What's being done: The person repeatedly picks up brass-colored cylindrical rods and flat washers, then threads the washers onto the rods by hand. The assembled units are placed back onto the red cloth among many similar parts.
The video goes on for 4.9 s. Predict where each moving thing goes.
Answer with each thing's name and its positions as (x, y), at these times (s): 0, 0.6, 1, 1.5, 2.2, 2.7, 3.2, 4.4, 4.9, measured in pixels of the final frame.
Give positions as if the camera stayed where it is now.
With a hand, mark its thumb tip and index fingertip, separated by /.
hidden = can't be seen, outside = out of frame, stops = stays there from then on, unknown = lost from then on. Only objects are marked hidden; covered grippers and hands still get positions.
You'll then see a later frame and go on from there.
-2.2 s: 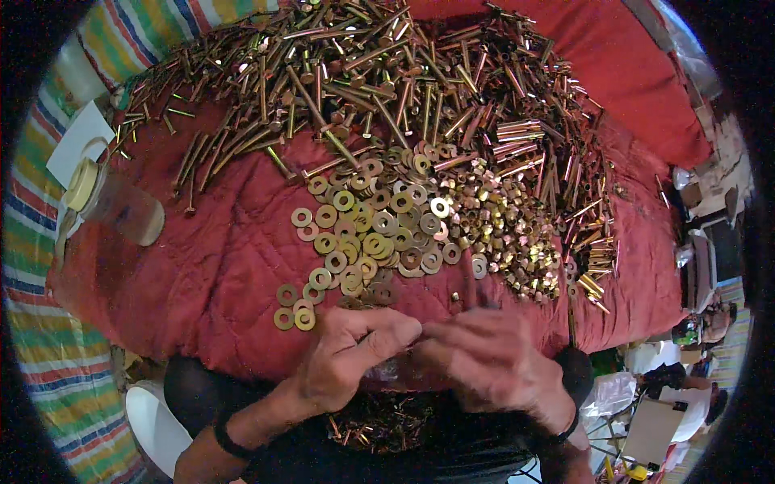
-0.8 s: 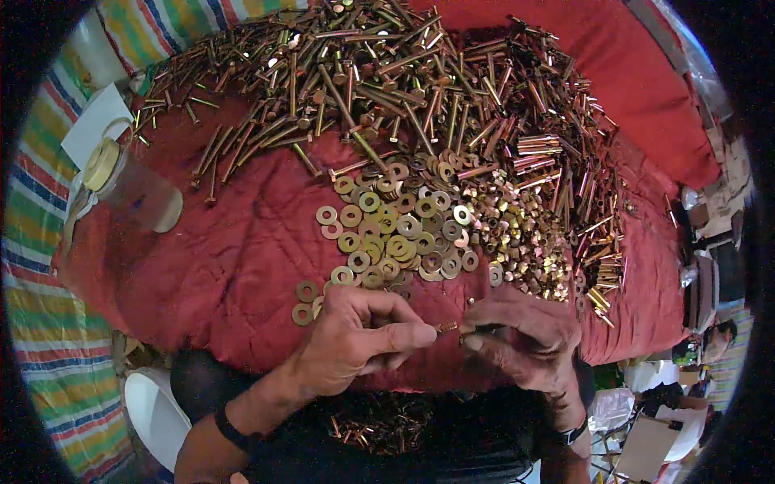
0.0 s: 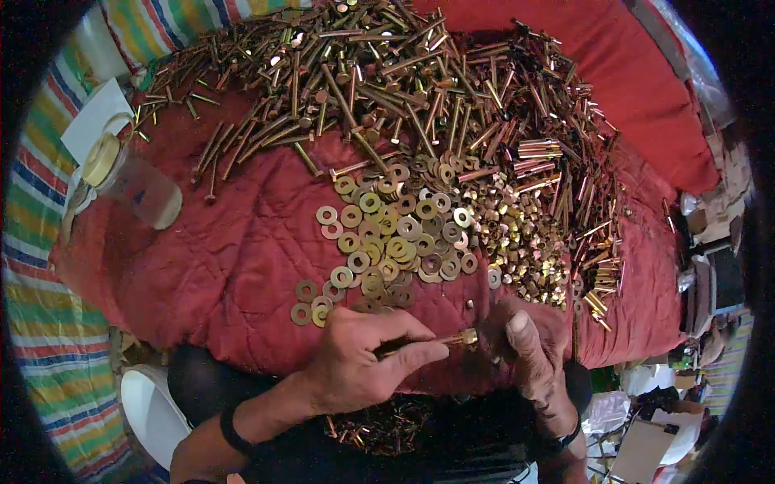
long brass bolt: (360, 165) (360, 165) (360, 165) (360, 165) (360, 165) (356, 166) (354, 186) (432, 308) (421, 309)
left hand: (439, 350)/(431, 342) (436, 350)/(432, 348) (438, 350)/(431, 355) (433, 346)/(425, 355) (319, 224)/(324, 210) (332, 185)/(343, 159) (337, 199)/(333, 202) (419, 330)/(422, 314) (409, 314)/(405, 312)
right hand: (476, 342)/(485, 328) (476, 338)/(485, 317) (470, 352)/(473, 321) (457, 356)/(464, 330) (584, 308)/(593, 283) (596, 251)/(595, 241) (472, 276)/(474, 260) (470, 312)/(476, 297) (480, 319)/(469, 283)

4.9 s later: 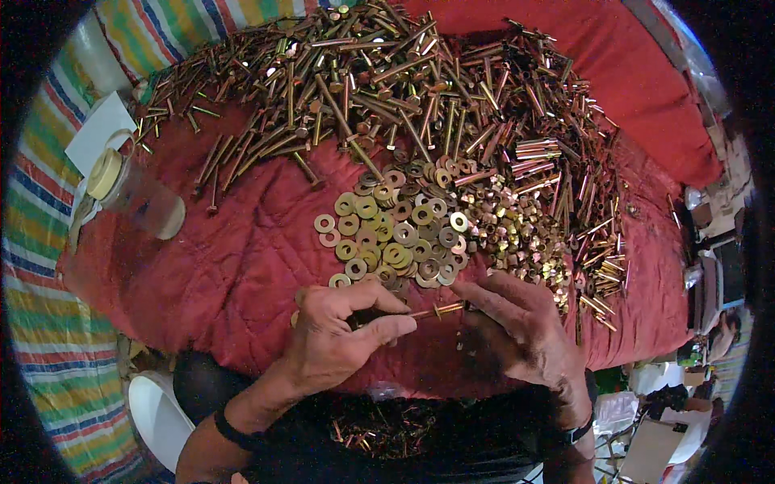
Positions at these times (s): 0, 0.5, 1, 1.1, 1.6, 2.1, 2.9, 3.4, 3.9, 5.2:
long brass bolt: (418, 315) (399, 355) (437, 344) (436, 345) (421, 325) (418, 329) (421, 337) (429, 341) stops
small brass nut: hidden hidden hidden hidden hidden (463, 318) (458, 329) (461, 335) (463, 338) (457, 341)
flat brass washer: (437, 311) (414, 352) hidden hidden hidden hidden hidden hidden hidden hidden
short brass sleeve: (452, 307) (450, 325) (448, 342) (448, 343) (433, 322) (428, 327) (432, 334) (441, 340) stops
left hand: (406, 320)/(402, 317) (415, 320)/(428, 342) (433, 346)/(441, 340) (430, 347)/(436, 342) (420, 336)/(425, 327) (411, 328)/(414, 341) (423, 345)/(417, 327) (418, 344)/(423, 344) (424, 354)/(427, 341) (417, 353)/(419, 351)
right hand: (479, 323)/(467, 288) (445, 394)/(430, 361) (504, 280)/(505, 267) (495, 279)/(494, 265) (491, 288)/(485, 251) (467, 323)/(463, 305) (481, 376)/(458, 309) (462, 368)/(462, 321) (486, 328)/(484, 325) (457, 358)/(462, 325)

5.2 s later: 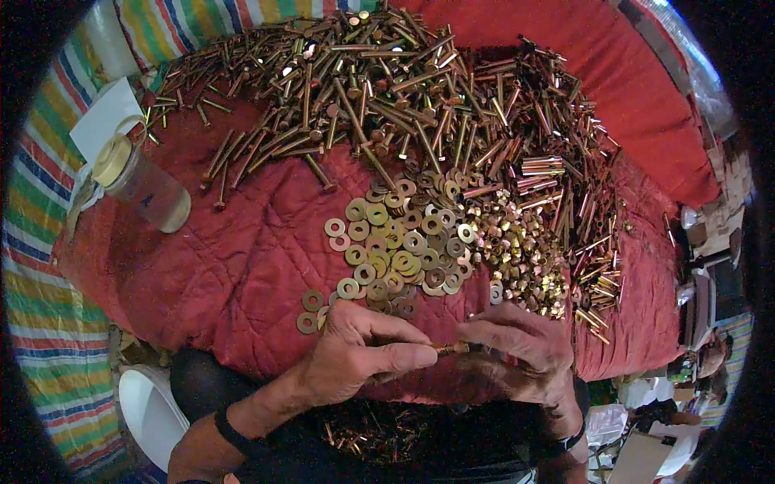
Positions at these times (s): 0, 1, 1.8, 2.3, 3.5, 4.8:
long brass bolt: (320, 172) (320, 172) (319, 203) (377, 308) (406, 326) (405, 378)
short brass sleeve: hidden hidden (440, 296) hidden (458, 310) (423, 377)
left hand: (422, 358)/(424, 356) (327, 217)/(335, 202) (326, 184)/(323, 173) (383, 314)/(372, 298) (379, 361)/(398, 332) (426, 339)/(440, 353)
right hand: (461, 364)/(468, 332) (506, 208)/(500, 183) (439, 309)/(441, 285) (432, 310)/(435, 305) (454, 328)/(450, 302) (458, 359)/(454, 333)

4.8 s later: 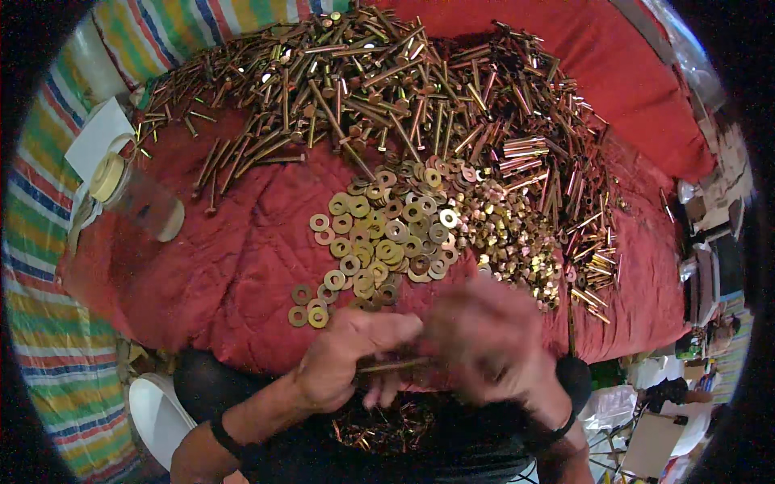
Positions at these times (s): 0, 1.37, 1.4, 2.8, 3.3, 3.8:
long brass bolt: (394, 365) (400, 333) (400, 333) (409, 330) (412, 332) (410, 326)
short brass sleeve: (412, 363) (411, 330) (411, 330) (423, 328) (424, 331) hidden
left hand: (411, 324)/(429, 339) (391, 322)/(394, 334) (392, 323)/(395, 335) (400, 329)/(404, 324) stops
right hand: (446, 343)/(439, 318) (441, 340)/(441, 316) (441, 341)/(442, 317) (436, 324)/(444, 306) (436, 336)/(440, 316) (429, 334)/(434, 321)

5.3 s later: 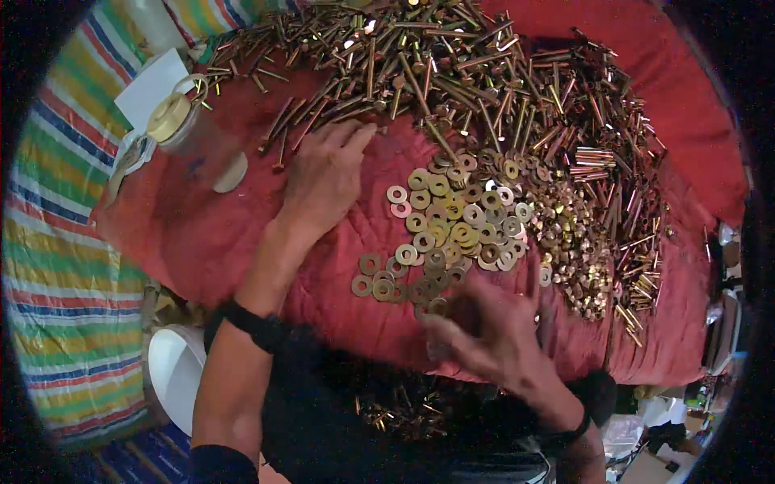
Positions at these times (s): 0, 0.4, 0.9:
left hand: (352, 154)/(369, 126) (356, 151)/(373, 125) (351, 168)/(349, 150)
right hand: (443, 321)/(460, 305) (491, 310)/(489, 293) (517, 278)/(517, 277)

